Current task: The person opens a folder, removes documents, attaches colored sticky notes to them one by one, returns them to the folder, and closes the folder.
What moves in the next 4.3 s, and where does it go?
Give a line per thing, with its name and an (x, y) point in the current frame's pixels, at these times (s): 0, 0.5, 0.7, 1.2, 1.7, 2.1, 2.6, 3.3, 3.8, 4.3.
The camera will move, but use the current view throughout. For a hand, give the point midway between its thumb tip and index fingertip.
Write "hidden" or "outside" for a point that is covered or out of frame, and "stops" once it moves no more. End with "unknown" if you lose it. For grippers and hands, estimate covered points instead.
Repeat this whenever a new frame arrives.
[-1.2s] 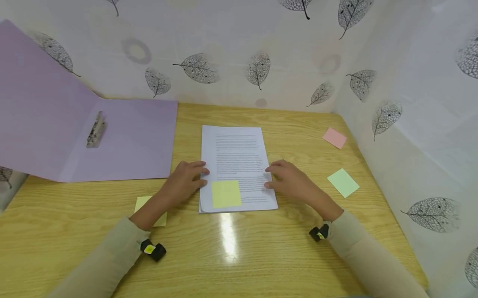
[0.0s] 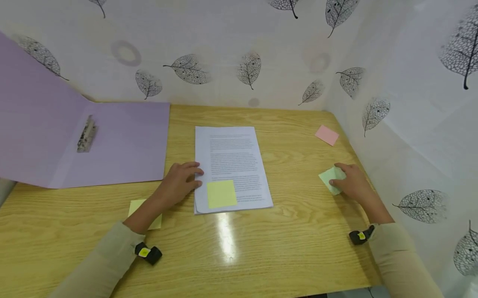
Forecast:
green sticky note pad: (332, 180) (329, 184) (331, 184) (332, 186) (333, 184) (326, 178) (297, 167) (241, 159) (237, 158) (235, 162)
left hand: (202, 179) (202, 179) (202, 179) (202, 179) (202, 179) (202, 178) (205, 172) (227, 152) (223, 151) (225, 154)
right hand: (333, 173) (332, 175) (333, 177) (335, 177) (336, 172) (334, 168) (309, 167) (254, 166) (248, 156) (235, 162)

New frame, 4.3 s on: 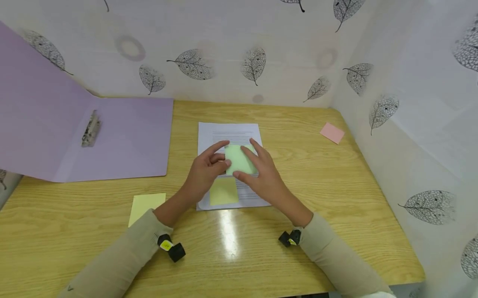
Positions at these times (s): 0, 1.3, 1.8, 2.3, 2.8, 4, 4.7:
green sticky note pad: (238, 160) (236, 164) (236, 167) (238, 169) (235, 168) (146, 187) (100, 214)
single green sticky note: hidden hidden (241, 165) (244, 162) (251, 156) (264, 149) (264, 150)
left hand: (228, 151) (227, 150) (229, 153) (230, 157) (226, 156) (130, 176) (85, 201)
right hand: (238, 160) (234, 166) (236, 163) (248, 155) (259, 153) (275, 148) (274, 149)

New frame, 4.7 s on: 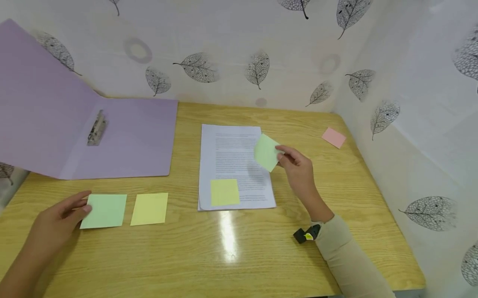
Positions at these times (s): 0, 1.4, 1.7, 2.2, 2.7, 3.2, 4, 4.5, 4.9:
single green sticky note: (267, 152) (259, 156) (252, 161) (244, 165) (244, 173) (249, 171) (250, 167) stops
left hand: (90, 198) (199, 173) (231, 166) (235, 156) (233, 161) (239, 159) stops
right hand: (276, 152) (269, 154) (263, 159) (248, 170) (251, 167) (257, 159) stops

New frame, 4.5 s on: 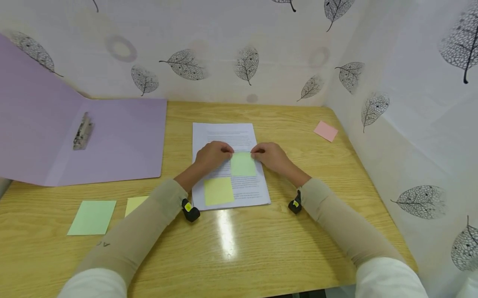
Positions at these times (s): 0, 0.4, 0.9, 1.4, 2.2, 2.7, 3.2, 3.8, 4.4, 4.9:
white printed cover page: (226, 166) (226, 166) (226, 166) (226, 166) (226, 166) (224, 165) (224, 162) (202, 140) (150, 134) (141, 137)
left hand: (233, 154) (232, 155) (234, 152) (232, 153) (233, 169) (235, 201) (231, 183) (181, 143) (106, 137) (88, 144)
right hand: (251, 154) (251, 154) (245, 155) (252, 154) (251, 147) (251, 149) (258, 148) (257, 173) stops

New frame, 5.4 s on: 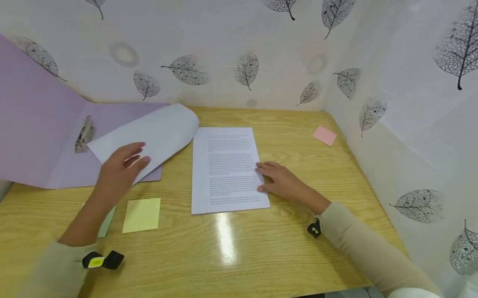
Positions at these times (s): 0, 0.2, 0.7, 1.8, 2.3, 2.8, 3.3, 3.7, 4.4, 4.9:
pink sticky note pad: (324, 136) (324, 136) (324, 136) (321, 134) (321, 135) (309, 144) (259, 152) (235, 180) (230, 169) (230, 171)
left hand: (145, 151) (183, 170) (204, 193) (203, 192) (203, 193) (204, 192) (216, 164) (224, 162) stops
right hand: (256, 178) (256, 178) (259, 171) (324, 131) (325, 134) (315, 135) (267, 145) (238, 164) (238, 158) (237, 158)

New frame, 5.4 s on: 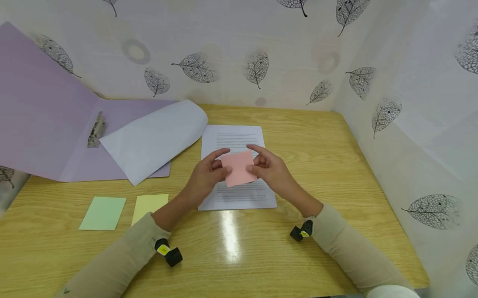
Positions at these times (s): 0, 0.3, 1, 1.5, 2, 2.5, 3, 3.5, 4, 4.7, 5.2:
pink sticky note pad: (239, 168) (242, 160) (232, 165) (234, 165) (234, 163) (234, 165) (235, 168) (236, 171) (236, 171) (225, 172) (173, 176)
single pink sticky note: hidden hidden hidden hidden (235, 161) (234, 160) (236, 162) (238, 165) (247, 162) (252, 154) (265, 148)
left hand: (230, 158) (230, 159) (224, 151) (225, 153) (224, 155) (226, 157) (228, 158) (227, 158) (227, 158) (214, 162) (159, 168)
right hand: (246, 155) (250, 150) (243, 167) (238, 170) (243, 170) (241, 167) (241, 171) (238, 164) (250, 155) (262, 149) (275, 147)

